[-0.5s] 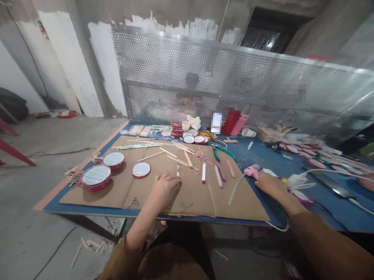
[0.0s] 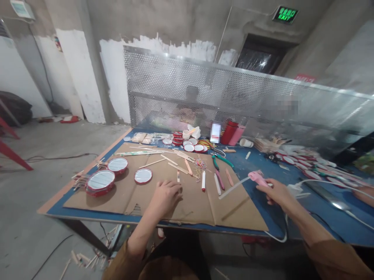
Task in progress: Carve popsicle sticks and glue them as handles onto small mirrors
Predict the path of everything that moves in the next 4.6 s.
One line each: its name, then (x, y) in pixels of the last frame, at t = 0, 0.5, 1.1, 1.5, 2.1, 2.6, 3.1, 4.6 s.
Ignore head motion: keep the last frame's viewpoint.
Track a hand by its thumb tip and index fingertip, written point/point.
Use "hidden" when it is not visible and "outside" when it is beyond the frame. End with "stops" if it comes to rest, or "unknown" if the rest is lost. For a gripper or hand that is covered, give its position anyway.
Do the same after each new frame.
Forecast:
pink hot glue gun: (259, 180) (228, 184) (190, 188) (189, 188) (188, 187) (187, 187) (188, 187) (189, 192)
right hand: (256, 185)/(260, 182) (225, 183)/(223, 184) (192, 187)/(188, 190) (190, 186)/(187, 189) (190, 185)/(186, 189) (189, 186)/(186, 190) (190, 187)/(186, 191) (190, 191)/(187, 196)

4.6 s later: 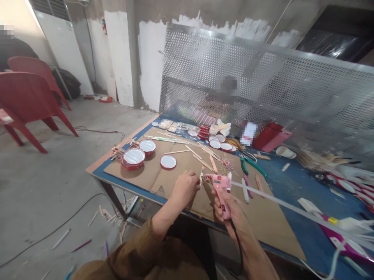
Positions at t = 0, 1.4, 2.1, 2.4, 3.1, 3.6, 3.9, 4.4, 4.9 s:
pink hot glue gun: (221, 191) (224, 199) (225, 204) (225, 204) (225, 205) (226, 205) (226, 204) (225, 198) (224, 194)
right hand: (219, 189)/(212, 193) (221, 198)/(215, 202) (222, 202)/(215, 207) (221, 204)/(214, 207) (221, 203)/(215, 207) (222, 204)/(215, 208) (223, 203)/(215, 207) (221, 198)/(216, 201) (221, 193)/(215, 198)

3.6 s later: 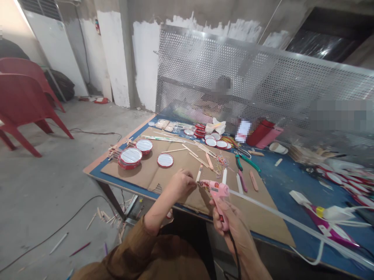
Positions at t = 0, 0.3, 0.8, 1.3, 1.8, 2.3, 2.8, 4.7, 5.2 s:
pink hot glue gun: (220, 198) (219, 197) (219, 191) (218, 188) (217, 183) (217, 181) (217, 183) (286, 189) (286, 189)
left hand: (196, 184)/(195, 188) (196, 185)/(195, 189) (196, 184)/(195, 189) (196, 184)/(197, 187) (196, 184)/(195, 188) (196, 184)/(195, 189) (196, 184)/(196, 189) (190, 166)/(188, 173) (189, 168)/(189, 171)
right hand: (217, 198)/(211, 202) (217, 196)/(211, 201) (216, 192)/(212, 196) (216, 187)/(210, 193) (215, 183)/(210, 188) stops

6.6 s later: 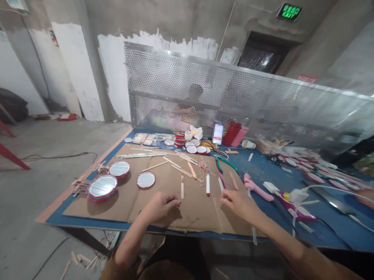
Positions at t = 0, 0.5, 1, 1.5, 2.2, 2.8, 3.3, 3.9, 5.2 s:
right hand: (225, 198)/(225, 204) (228, 214)/(229, 221) (225, 221)/(227, 227) (224, 222)/(226, 227) (223, 223)/(225, 227) (218, 197)/(213, 187) (209, 206)/(212, 216) (213, 211)/(217, 225) (213, 214)/(217, 228)

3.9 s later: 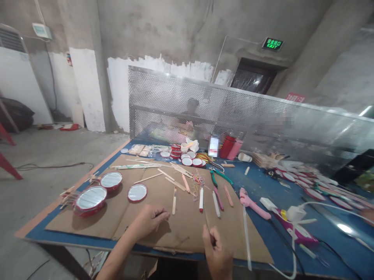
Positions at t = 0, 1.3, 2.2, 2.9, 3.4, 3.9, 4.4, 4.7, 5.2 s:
left hand: (168, 213)/(161, 224) (168, 212)/(165, 222) (168, 211)/(165, 221) (167, 211)/(164, 221) (167, 211)/(164, 221) (167, 211)/(164, 221) (167, 210)/(164, 221) (167, 213)/(166, 218) (165, 209)/(169, 212)
right hand: (204, 228)/(209, 246) (204, 232)/(209, 249) (205, 231)/(208, 248) (205, 232)/(208, 249) (205, 231)/(209, 250) (205, 231)/(210, 250) (205, 231)/(210, 250) (202, 231)/(207, 249) (183, 215)/(183, 219)

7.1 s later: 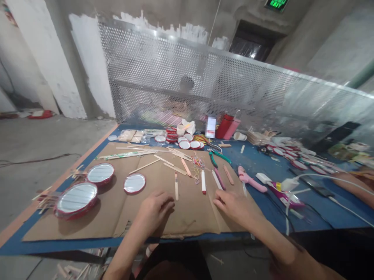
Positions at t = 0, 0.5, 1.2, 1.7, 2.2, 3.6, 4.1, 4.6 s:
small round red-rimmed mirror: (134, 184) (134, 184) (134, 184) (134, 184) (132, 184) (171, 191) (174, 194) (174, 194)
left hand: (171, 202)/(173, 205) (174, 204)/(175, 210) (169, 200)/(170, 206) (171, 200)/(172, 206) (180, 217)/(172, 225) (174, 204)/(167, 179) (175, 208)/(172, 184) (175, 208)/(171, 183)
right hand: (216, 197)/(219, 202) (222, 208)/(226, 214) (234, 201)/(237, 207) (194, 175)/(195, 179) (135, 191)/(143, 177) (172, 203)/(173, 171) (178, 206)/(177, 174) (177, 207)/(182, 175)

